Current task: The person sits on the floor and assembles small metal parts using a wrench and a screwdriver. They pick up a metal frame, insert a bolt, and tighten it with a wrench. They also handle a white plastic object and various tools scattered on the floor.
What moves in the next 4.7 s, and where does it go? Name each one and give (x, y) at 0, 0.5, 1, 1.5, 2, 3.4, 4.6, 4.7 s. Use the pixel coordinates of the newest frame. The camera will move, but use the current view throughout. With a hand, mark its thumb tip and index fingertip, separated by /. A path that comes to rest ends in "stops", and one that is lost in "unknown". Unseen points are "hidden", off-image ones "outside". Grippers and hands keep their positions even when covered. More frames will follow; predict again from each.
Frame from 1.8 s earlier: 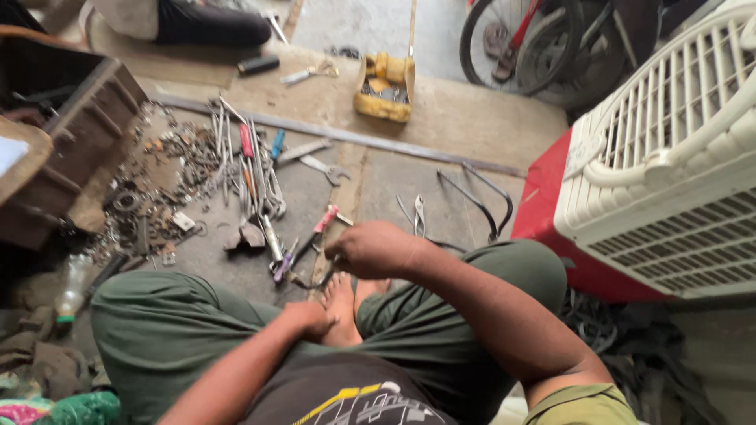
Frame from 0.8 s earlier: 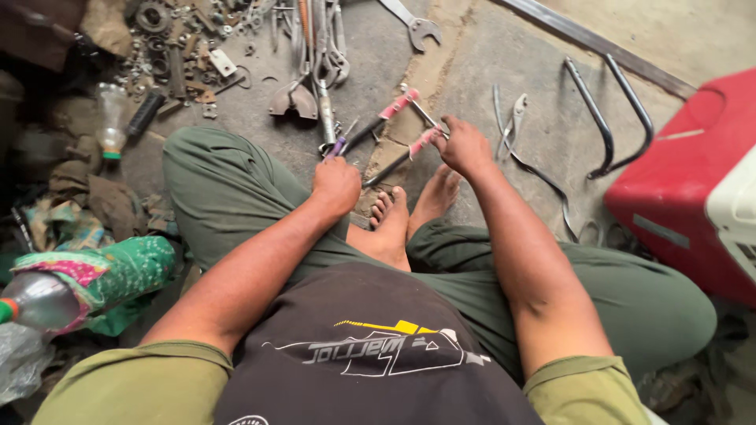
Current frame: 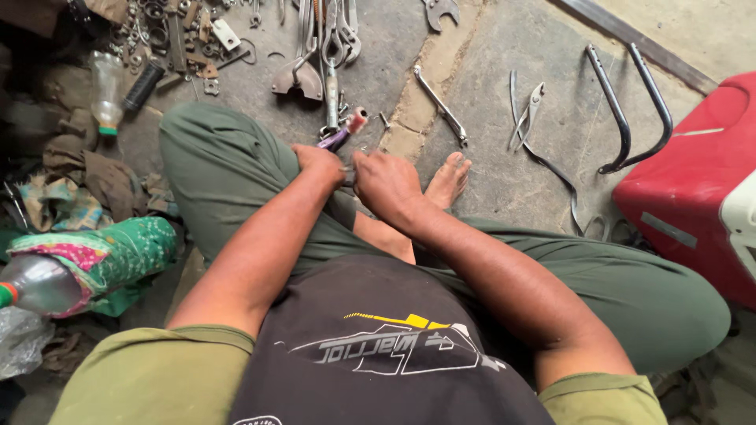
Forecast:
black U-shaped tube frame with pink ends: (343, 151) (343, 169) (347, 155) (341, 153) stops
purple-handled screwdriver: (337, 139) (351, 124) (330, 124) (300, 124) (297, 127) (292, 114) (305, 112) (307, 112)
small metal wrench: hidden hidden (365, 195) (382, 142) (376, 133) (373, 130) (393, 109) (382, 108)
left hand: (331, 172)/(323, 163) (341, 129)/(344, 129) (356, 120)/(354, 118) (313, 127)/(325, 135) (308, 158)/(318, 144) (303, 148)/(310, 131) stops
right hand: (361, 176)/(363, 169) (364, 207)/(369, 189) (360, 211)/(355, 186) (391, 149)/(388, 143) (380, 136)/(380, 131) (370, 135)/(379, 135) (391, 104)/(396, 114) (383, 94)/(386, 103)

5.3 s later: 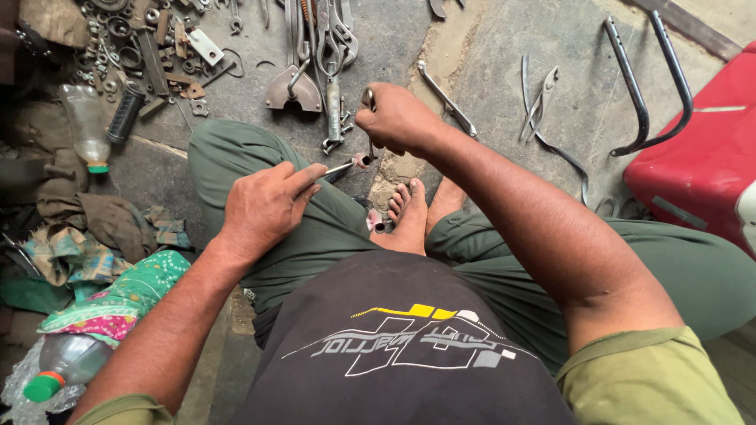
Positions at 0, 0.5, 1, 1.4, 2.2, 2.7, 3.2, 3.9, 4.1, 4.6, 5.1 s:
small metal wrench: (371, 122) (376, 131) (387, 174) (391, 173) (381, 173) (386, 164) (382, 162) (418, 109) (381, 163) (369, 152) (372, 139)
left hand: (317, 190)/(320, 169) (321, 190)/(325, 172) (321, 189)/(325, 172) (329, 190)/(320, 176) (324, 180)/(314, 177) (322, 182)/(311, 180) (321, 182)/(308, 180) (321, 180)/(308, 180) (320, 184)/(308, 181) (320, 178)/(315, 169) (321, 172)/(315, 160)
right hand: (366, 114)/(371, 117) (368, 131)/(374, 126) (393, 196)/(391, 179) (402, 185)/(406, 191) (375, 179)/(373, 164) (378, 180)/(392, 170) (383, 171)/(392, 161) (426, 118)/(403, 109) (395, 173)/(382, 152) (363, 160)/(378, 151) (371, 156)/(382, 142)

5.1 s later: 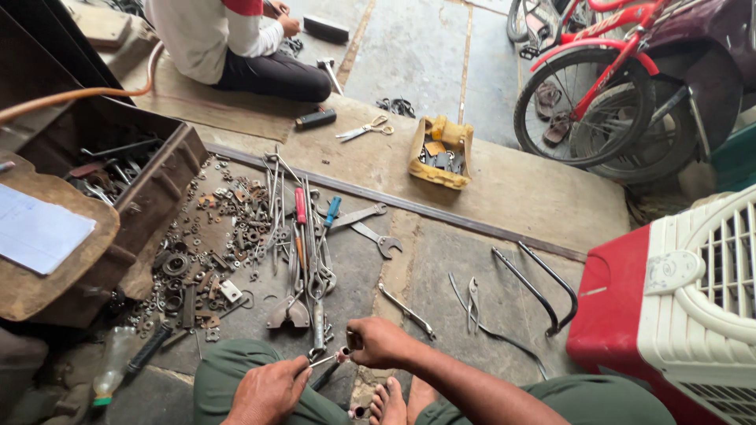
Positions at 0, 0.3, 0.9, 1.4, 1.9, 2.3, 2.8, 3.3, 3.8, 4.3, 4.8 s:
purple-handled screwdriver: (314, 365) (316, 365) (314, 361) (314, 362) (313, 361) (314, 363) (312, 368) (327, 352) (329, 347) (323, 352) (317, 353)
small metal wrench: (350, 340) (351, 345) (351, 341) (355, 336) (356, 337) (358, 336) (369, 338) (369, 341) (366, 341) (363, 339) (364, 335)
left hand: (309, 373)/(304, 365) (309, 371)/(304, 363) (308, 369)/(301, 363) (308, 371)/(300, 367) (308, 370)/(301, 366) (307, 371)/(299, 369) (321, 364)/(319, 350) (342, 356)/(339, 348) (343, 356)/(339, 349) (332, 356)/(330, 357) (331, 350)/(330, 346)
right hand: (350, 354)/(358, 342) (360, 350)/(361, 347) (365, 343)/(352, 339) (347, 339)/(346, 348) (349, 345)/(344, 341) (350, 346)/(343, 345) (353, 344)/(354, 348) (352, 343)/(354, 350) (352, 344)/(353, 349) (354, 347)/(355, 349) (348, 346)/(346, 344)

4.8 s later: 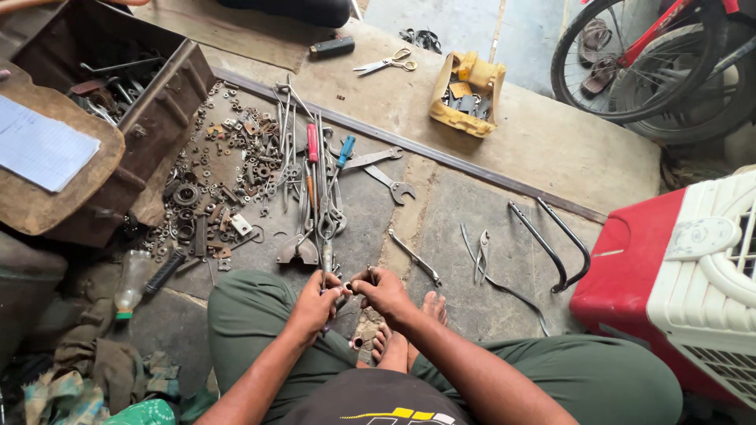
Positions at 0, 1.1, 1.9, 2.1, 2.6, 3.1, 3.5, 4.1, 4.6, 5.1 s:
purple-handled screwdriver: (325, 289) (315, 299) (305, 300) (326, 296) (339, 280) (339, 282) (350, 282) (355, 281) (333, 281) (327, 284)
small metal wrench: (371, 276) hidden (387, 250) (389, 267) (384, 275) (382, 280) (387, 275) (378, 272) (365, 279) (353, 285)
small metal bolt sleeve: hidden hidden hidden (350, 281) (359, 280) hidden hidden hidden hidden (445, 258)
left hand: (338, 287)/(337, 284) (329, 289)/(328, 288) (323, 288)/(324, 282) (346, 286)/(346, 285) (354, 283)/(354, 285) (356, 285)/(357, 288) (364, 288)/(364, 290) (366, 284)/(365, 283) (349, 291)/(344, 277) (330, 289)/(329, 285)
right hand: (355, 285)/(353, 284) (346, 301)/(343, 281) (382, 267)/(370, 263) (383, 275)/(377, 276) (371, 284)/(366, 276) (371, 288)/(371, 283) (372, 271)/(376, 278) (372, 281)/(364, 275) (417, 262)/(422, 254) (350, 297)/(348, 285)

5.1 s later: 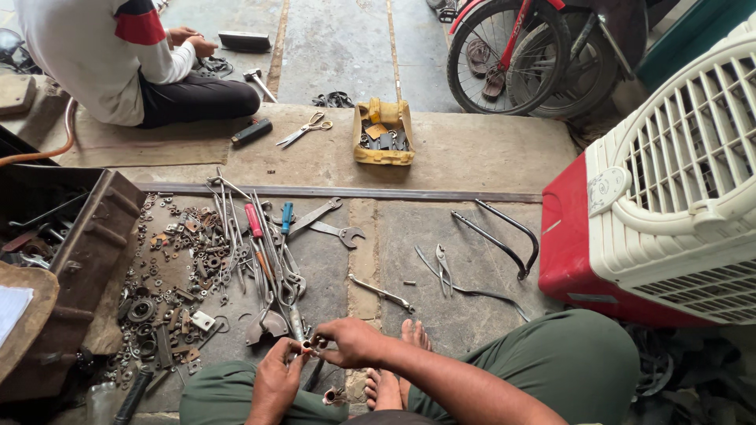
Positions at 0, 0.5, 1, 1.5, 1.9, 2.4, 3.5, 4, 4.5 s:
purple-handled screwdriver: (298, 349) (292, 354) (290, 363) (287, 372) (293, 370) (294, 367) (297, 369) stops
small metal wrench: (320, 341) (317, 339) (328, 340) (331, 341) (338, 337) (337, 337) (359, 329) (333, 351) hidden
left hand: (303, 354)/(301, 350) (307, 354)/(305, 351) (310, 355)/(301, 350) (291, 380)/(293, 362) (289, 383)/(289, 370) (288, 378)/(290, 370) (293, 377)/(292, 371) (291, 379)/(290, 371) (289, 384)/(287, 376)
right hand: (320, 354)/(316, 343) (314, 354)/(313, 342) (327, 352)/(329, 337) (328, 349)/(325, 341) (331, 346)/(328, 339) (331, 347)/(329, 340) (362, 339)/(356, 334) (339, 361)/(345, 359) (342, 369)/(345, 364)

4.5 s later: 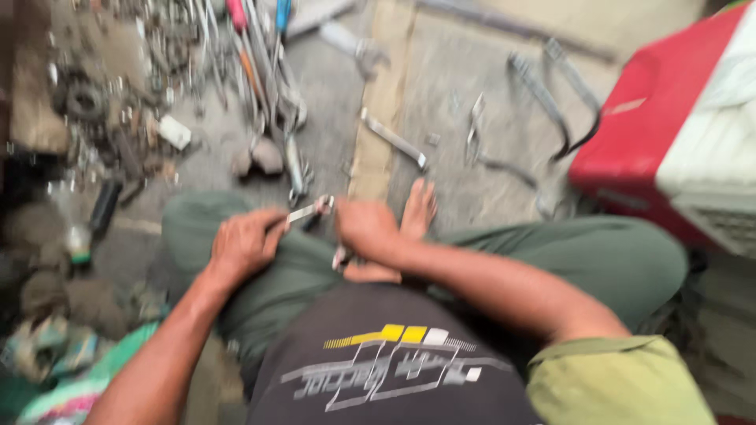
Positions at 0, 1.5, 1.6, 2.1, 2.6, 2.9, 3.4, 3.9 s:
small metal wrench: hidden (339, 203) (339, 201) (340, 190) (343, 177) (341, 182) (343, 178) (348, 166)
right hand: (342, 219)/(345, 214) (346, 208)/(344, 207) (352, 196)/(349, 193) (332, 193)/(335, 201) (334, 189)/(340, 189) (342, 194)/(339, 190) (350, 185)/(339, 188) (352, 183)/(341, 187)

